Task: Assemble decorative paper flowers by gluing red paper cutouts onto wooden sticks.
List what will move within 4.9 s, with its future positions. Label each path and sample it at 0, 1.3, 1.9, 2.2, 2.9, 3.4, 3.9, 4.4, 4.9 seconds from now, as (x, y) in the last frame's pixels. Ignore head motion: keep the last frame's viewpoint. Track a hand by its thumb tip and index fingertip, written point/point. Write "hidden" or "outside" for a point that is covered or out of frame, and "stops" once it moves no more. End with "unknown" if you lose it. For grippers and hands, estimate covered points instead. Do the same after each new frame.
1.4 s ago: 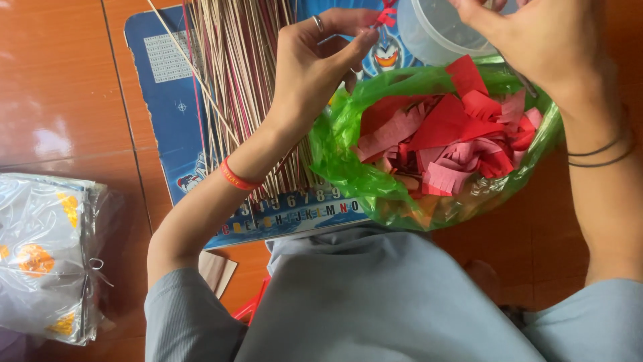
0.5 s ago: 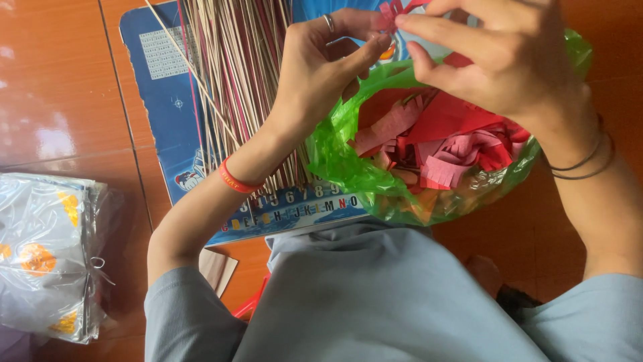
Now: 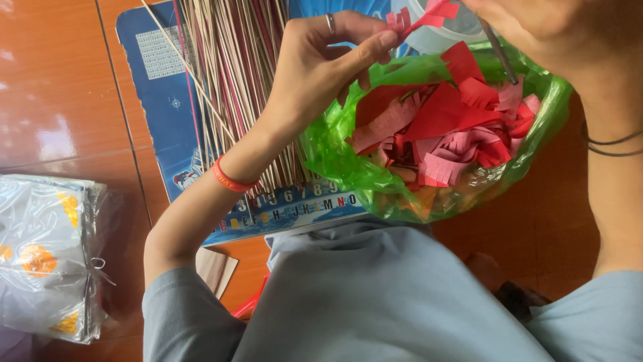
stick with red paper petals: (400, 32) (387, 59) (356, 51) (342, 65) (317, 34) (345, 46) (370, 21) outside outside
left hand: (387, 40)/(390, 42) (390, 63)/(392, 49) (348, 56)/(351, 62) (327, 74)/(336, 76) (314, 55)/(322, 50) (325, 72)/(334, 71) (321, 69)/(338, 63) (345, 103)/(348, 92) (354, 113)/(353, 103)
right hand: (506, 23)/(516, 6) (459, 39)/(463, 33) (479, 49)/(473, 35) (351, 98)/(345, 87) (324, 114)/(322, 97) (333, 100)/(332, 95) (345, 87)/(344, 89) (383, 35)/(377, 34) (386, 38)/(368, 33)

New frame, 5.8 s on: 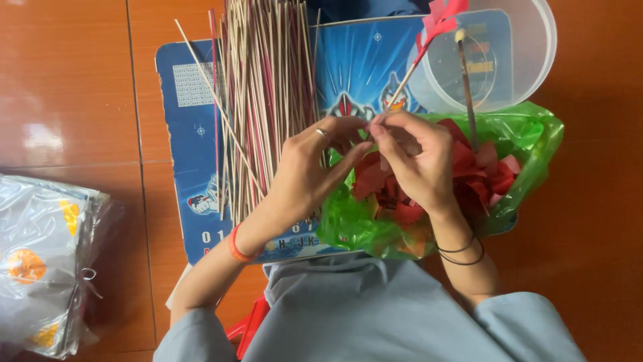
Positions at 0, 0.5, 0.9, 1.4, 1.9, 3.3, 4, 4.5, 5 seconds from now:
stick with red paper petals: (395, 96) (318, 63) (227, 46) (371, 110) hidden (462, 161) (581, 183) hidden hidden
stick with red and pink paper petals: hidden hidden hidden hidden hidden (483, 120) (451, 98) (406, 128) (417, 139)
left hand: (355, 148)/(359, 122) (319, 112)/(315, 82) (243, 69)/(238, 48) (341, 166)/(344, 149) (261, 95)/(264, 76) (372, 122)/(380, 139) (394, 95)/(399, 80) (353, 104)/(360, 96) (356, 109)/(376, 95)
right hand: (375, 131)/(370, 126) (364, 191)/(356, 171) (378, 179)/(376, 165) (408, 143)/(412, 120) (415, 182)/(406, 156) (472, 165)/(434, 182) (613, 119)/(585, 117) (593, 112)/(588, 112) (548, 153)/(559, 125)

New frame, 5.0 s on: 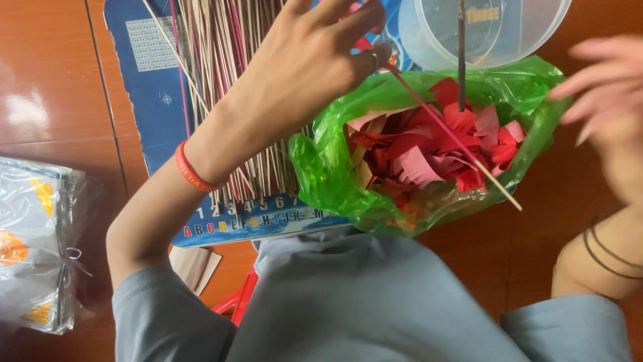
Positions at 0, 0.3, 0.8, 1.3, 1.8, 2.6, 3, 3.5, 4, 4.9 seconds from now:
stick with red and pink paper petals: (422, 104) (439, 105) (396, 109) (382, 108) (384, 113) (369, 118) (358, 111) (379, 117) (367, 108) (369, 62)
left hand: (351, 71)/(373, 52) (379, 86)/(419, 41) (384, 126)/(376, 97) (384, 117)/(375, 98) (367, 116)/(372, 104) (379, 145)/(382, 131) (372, 136)/(377, 127) (374, 134)/(385, 126) (370, 117)/(373, 111) (374, 72)/(370, 80)
right hand: (578, 113)/(593, 79) (431, 115)/(432, 122) (393, 132)/(395, 126) (380, 141)/(388, 121) (386, 141)/(383, 141) (379, 165)/(372, 158) (386, 155)/(403, 123) (379, 170)/(369, 165) outside/(444, 2) (440, 6)/(434, 36)

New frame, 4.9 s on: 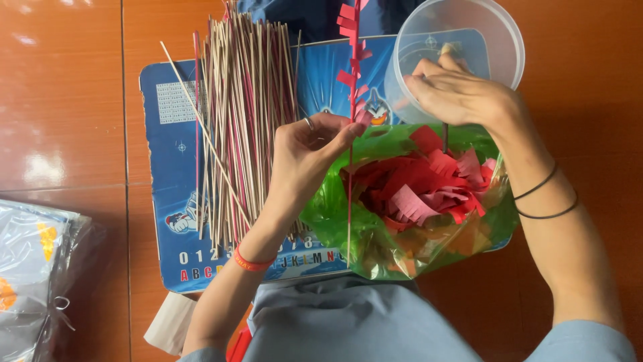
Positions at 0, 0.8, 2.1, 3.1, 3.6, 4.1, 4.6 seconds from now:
stick with red and pink paper petals: (353, 121) (397, 114) (406, 105) hidden hidden hidden hidden
left hand: (356, 128)/(354, 134) (398, 99)/(402, 108) (401, 105)/(409, 103) (257, 95)/(270, 98) (284, 119)/(263, 110) (276, 114)/(267, 113) (278, 124)/(269, 82)
right hand: (410, 81)/(409, 102) (457, 129)/(417, 93) (424, 151)/(456, 78) (551, 156)/(589, 147) outside (394, 182)/(385, 141) (407, 176)/(407, 125)

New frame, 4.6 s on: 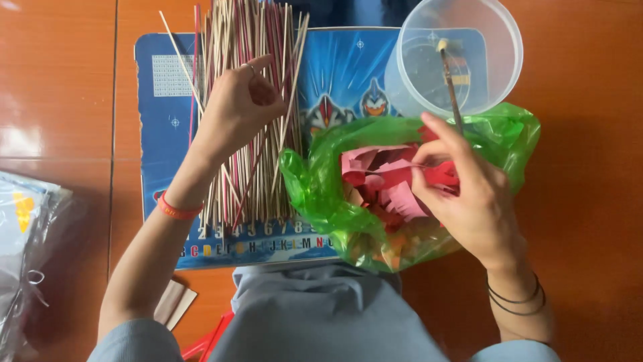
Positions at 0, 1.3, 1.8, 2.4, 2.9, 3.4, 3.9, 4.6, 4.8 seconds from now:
thin pink-dyed wooden stick: (269, 126) (373, 142) (438, 49) (450, 42) (559, 101) (480, 229) (475, 221) (413, 176) (424, 174)
pink fringed paper strip: (374, 157) (374, 157) (374, 157) (374, 175) (368, 127) (392, 137) (388, 138) (362, 125) (346, 100)
left hand: (280, 103)/(274, 57) (369, 144)/(379, 102) (369, 158)/(366, 148) (375, 162)/(373, 144) (370, 115)/(370, 100) (383, 119)/(387, 101) (382, 125)/(389, 106) (380, 98)/(383, 94) (363, 59)/(369, 59)
right hand: (414, 169)/(422, 115) (401, 95)/(382, 65) (452, 26)/(430, 46) (474, 16)/(444, 35) (579, 111)/(549, 81) (495, 227)/(547, 201) (478, 213)/(532, 188) (418, 187)/(484, 187) (428, 165)/(478, 120)

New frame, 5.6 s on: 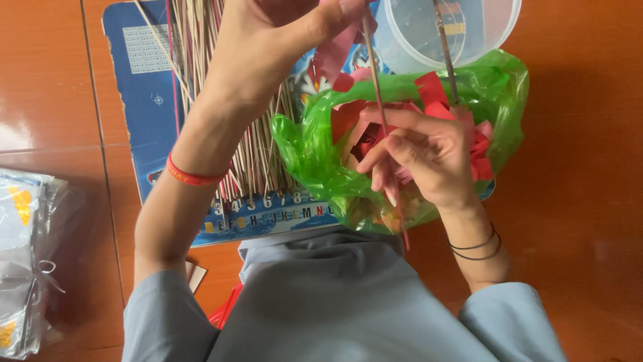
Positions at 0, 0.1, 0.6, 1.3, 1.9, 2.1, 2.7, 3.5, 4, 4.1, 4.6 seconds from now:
thin pink-dyed wooden stick: (385, 126) (387, 123) (378, 127) (378, 111) (372, 117) (378, 116) (385, 109) (383, 109) (389, 102) stops
pink fringed paper strip: (337, 45) (335, 46) (317, 58) (334, 47) (336, 55) (345, 54) (343, 54) (350, 45) (360, 21) (360, 19) (369, 23)
left hand: (342, 8)/(352, 19) (345, 0)/(355, 13) (337, 3)/(337, 23) outside/(349, 19) outside/(350, 8) (349, 2)/(359, 10) (341, 4)/(353, 2) (357, 14)/(366, 4) (369, 26)/(376, 25) (372, 28)/(375, 29) (379, 42)/(383, 24)
right hand: (392, 140)/(367, 115) (394, 135)/(373, 110) (390, 137)/(374, 106) (376, 130)/(389, 84) (391, 126)/(348, 136) (390, 133)/(351, 160) (379, 121)/(363, 114) (392, 116)/(366, 117) (384, 107)/(374, 99) (391, 107)/(374, 101) (392, 113)/(359, 123)

